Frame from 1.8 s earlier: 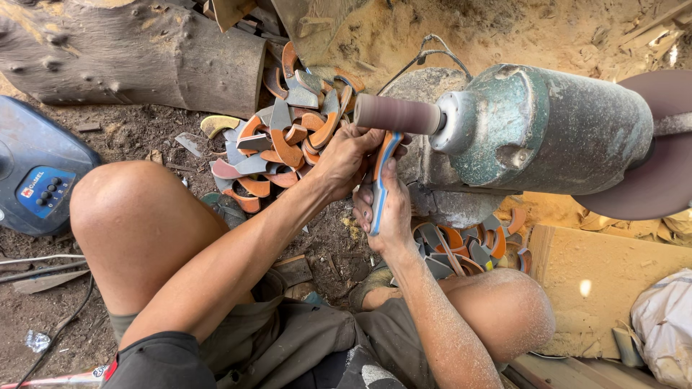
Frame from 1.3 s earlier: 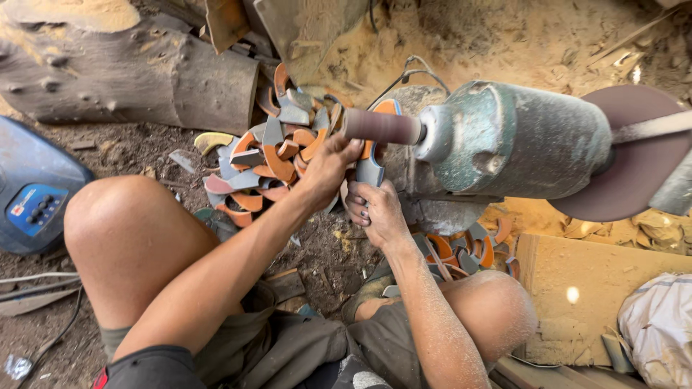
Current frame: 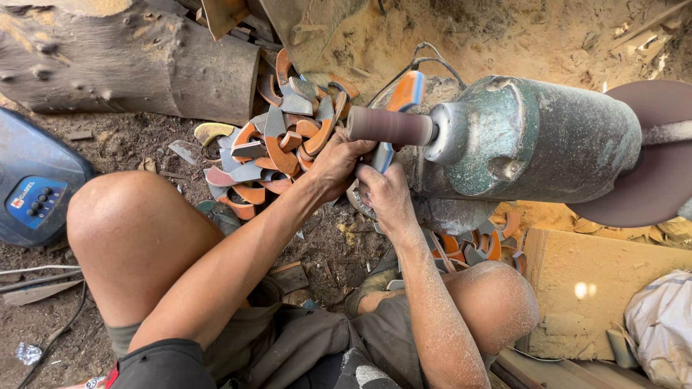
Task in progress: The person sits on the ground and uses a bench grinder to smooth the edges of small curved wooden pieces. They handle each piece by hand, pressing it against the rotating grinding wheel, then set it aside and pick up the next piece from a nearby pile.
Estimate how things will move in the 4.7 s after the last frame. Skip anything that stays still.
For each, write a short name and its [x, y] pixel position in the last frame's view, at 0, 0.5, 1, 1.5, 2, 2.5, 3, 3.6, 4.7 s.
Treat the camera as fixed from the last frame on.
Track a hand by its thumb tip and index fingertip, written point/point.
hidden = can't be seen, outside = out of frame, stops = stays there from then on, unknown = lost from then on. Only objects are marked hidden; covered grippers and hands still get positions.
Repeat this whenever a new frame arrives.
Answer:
curved orange and grey wooden piece with blue-striped edge: [394, 122] [385, 114] [390, 117] [356, 156] [367, 164] [378, 173] [387, 140] stops
left hand: [376, 142]/[384, 141] [380, 128]/[389, 118] [384, 136]/[388, 131] [350, 151]/[359, 145] [334, 129]/[341, 135] [371, 143]/[376, 127] [379, 118]/[383, 102] [381, 131]/[383, 115] [382, 120]/[386, 101]
right hand: [359, 169]/[362, 176] [378, 159]/[386, 167] [380, 161]/[385, 157] [395, 171]/[382, 166] [407, 174]/[387, 173] [355, 178]/[360, 191] [363, 159]/[368, 178] [365, 166]/[369, 179] [366, 163]/[372, 183]

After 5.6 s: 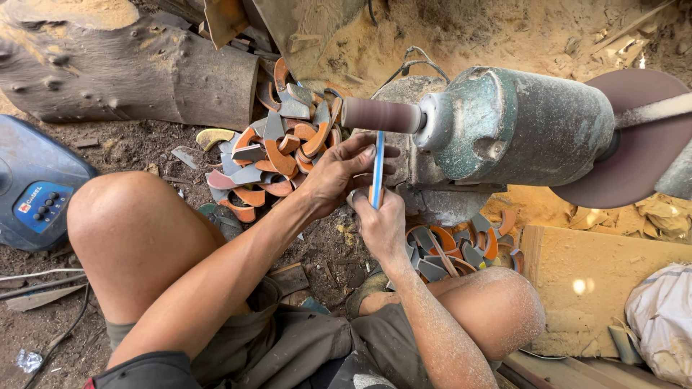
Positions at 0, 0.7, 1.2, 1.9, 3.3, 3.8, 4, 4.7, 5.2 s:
curved orange and grey wooden piece with blue-striped edge: [378, 168] [383, 126] [381, 172] [379, 138] [381, 167] [384, 140] [382, 150] [376, 180] [374, 176]
left hand: [370, 153]/[381, 138] [380, 109]/[387, 97] [374, 155]/[384, 133] [374, 112]/[376, 96] [375, 126]/[382, 127] [374, 102]/[381, 90] [375, 108]/[381, 99] [374, 139]/[388, 126] [366, 135]/[383, 126]
right hand: [358, 197]/[360, 214] [372, 157]/[375, 171] [365, 199]/[368, 209] [360, 141]/[361, 143] [386, 141]/[373, 146] [392, 119]/[371, 122] [388, 131]/[372, 136] [383, 165]/[370, 172] [388, 160]/[372, 169]

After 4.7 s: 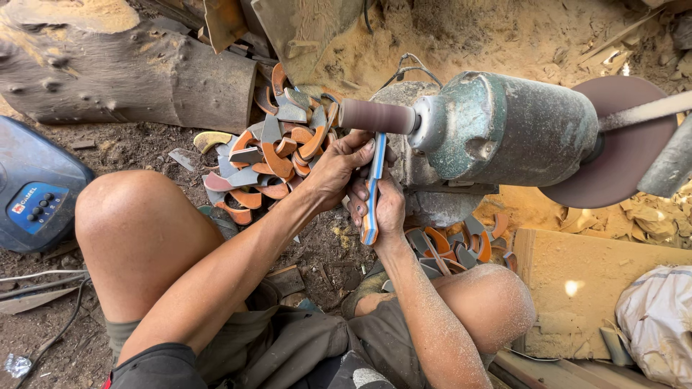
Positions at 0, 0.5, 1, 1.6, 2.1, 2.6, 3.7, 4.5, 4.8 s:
curved orange and grey wooden piece with blue-striped edge: [374, 184] [372, 180] [385, 146] [384, 181] [372, 184] [377, 149] [403, 270] hidden hidden
curved orange and grey wooden piece with pale-striped edge: hidden hidden hidden hidden hidden hidden [331, 178] [343, 185] [373, 177]
left hand: [374, 144]/[387, 131] [365, 140]/[382, 131] [369, 102]/[390, 115] [374, 141]/[389, 128] [368, 148]/[373, 134] [366, 106]/[374, 101] [314, 187]/[315, 183] [343, 153]/[343, 149] [365, 160]/[373, 145]
right hand: [382, 169]/[368, 175] [386, 164]/[371, 173] [394, 135]/[384, 137] [397, 161]/[382, 167] [382, 173]/[364, 182] [389, 134]/[370, 139] [408, 270]/[408, 253] [339, 231]/[363, 196] [347, 202]/[353, 206]

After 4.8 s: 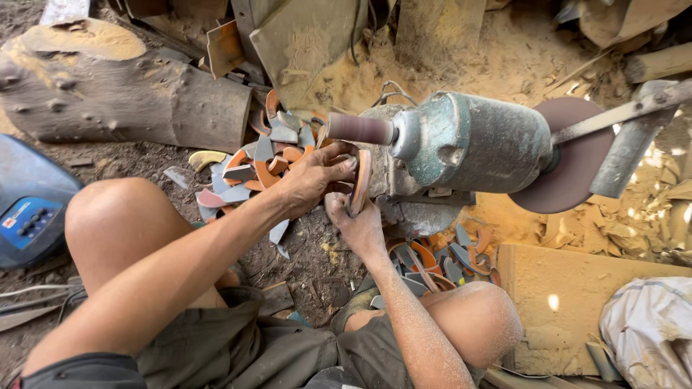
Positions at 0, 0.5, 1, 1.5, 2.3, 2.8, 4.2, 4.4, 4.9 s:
curved orange and grey wooden piece with pale-striped edge: [360, 182] [366, 173] [366, 171] [365, 170] [374, 124] [370, 135] [355, 175] [359, 169] [365, 132]
left hand: [353, 163]/[361, 151] [362, 158]/[369, 145] [362, 156]/[372, 143] [361, 149]/[369, 148] [362, 99]/[369, 102] [359, 116]/[362, 121] [362, 147]/[366, 152] [360, 141]/[362, 148] [356, 97]/[364, 101]
right hand: [336, 205]/[342, 211] [343, 194]/[340, 198] [342, 190]/[341, 193] [343, 198]/[342, 200] [363, 162]/[363, 164] [356, 176]/[357, 178] [319, 186]/[319, 183] [327, 185]/[323, 183] [346, 156]/[343, 161]

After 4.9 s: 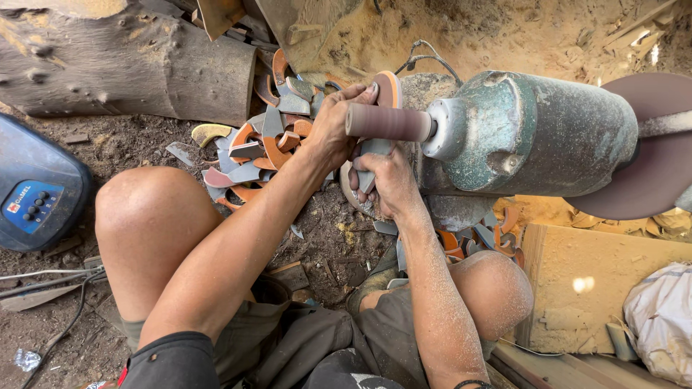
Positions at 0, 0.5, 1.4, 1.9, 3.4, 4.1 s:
curved orange and grey wooden piece with pale-striped edge: [383, 130] [387, 133] [378, 190] [375, 183] [378, 172] [389, 194]
left hand: [371, 85]/[381, 88] [377, 94]/[382, 92] [382, 160]/[390, 150] [378, 147]/[380, 147] [376, 128]/[382, 130] [375, 163]/[392, 140]
right hand: [360, 161]/[356, 166] [362, 165]/[357, 173] [328, 204]/[325, 197] [325, 198]/[318, 197] [344, 188]/[341, 188] [408, 208]/[392, 204]

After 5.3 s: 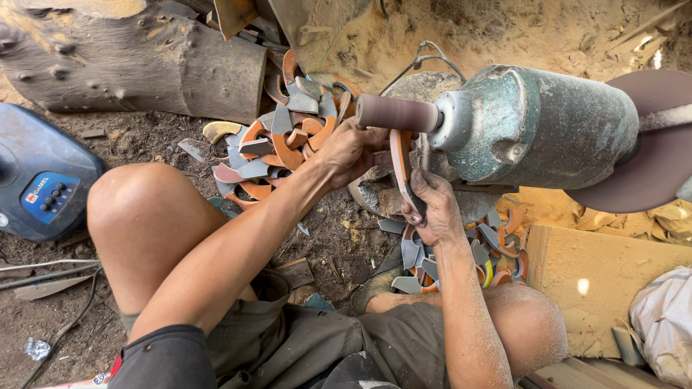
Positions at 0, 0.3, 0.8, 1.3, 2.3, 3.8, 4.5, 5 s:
curved orange and grey wooden piece with pale-striped edge: [403, 173] [397, 146] [400, 123] [399, 124] [400, 172] [380, 170] [380, 170] [371, 168]
left hand: [387, 127]/[398, 120] [386, 95]/[393, 91] [387, 74]/[396, 75] [386, 74]/[396, 75] [384, 135]/[398, 125] [380, 126]/[390, 125] [380, 126]/[391, 128] [372, 124]/[381, 112]
right hand: [419, 171]/[407, 185] [416, 149]/[401, 171] [411, 133]/[400, 140] [413, 135]/[401, 142] [419, 180]/[409, 193] [391, 144]/[373, 158] [395, 142]/[374, 157] [375, 168]/[361, 180]

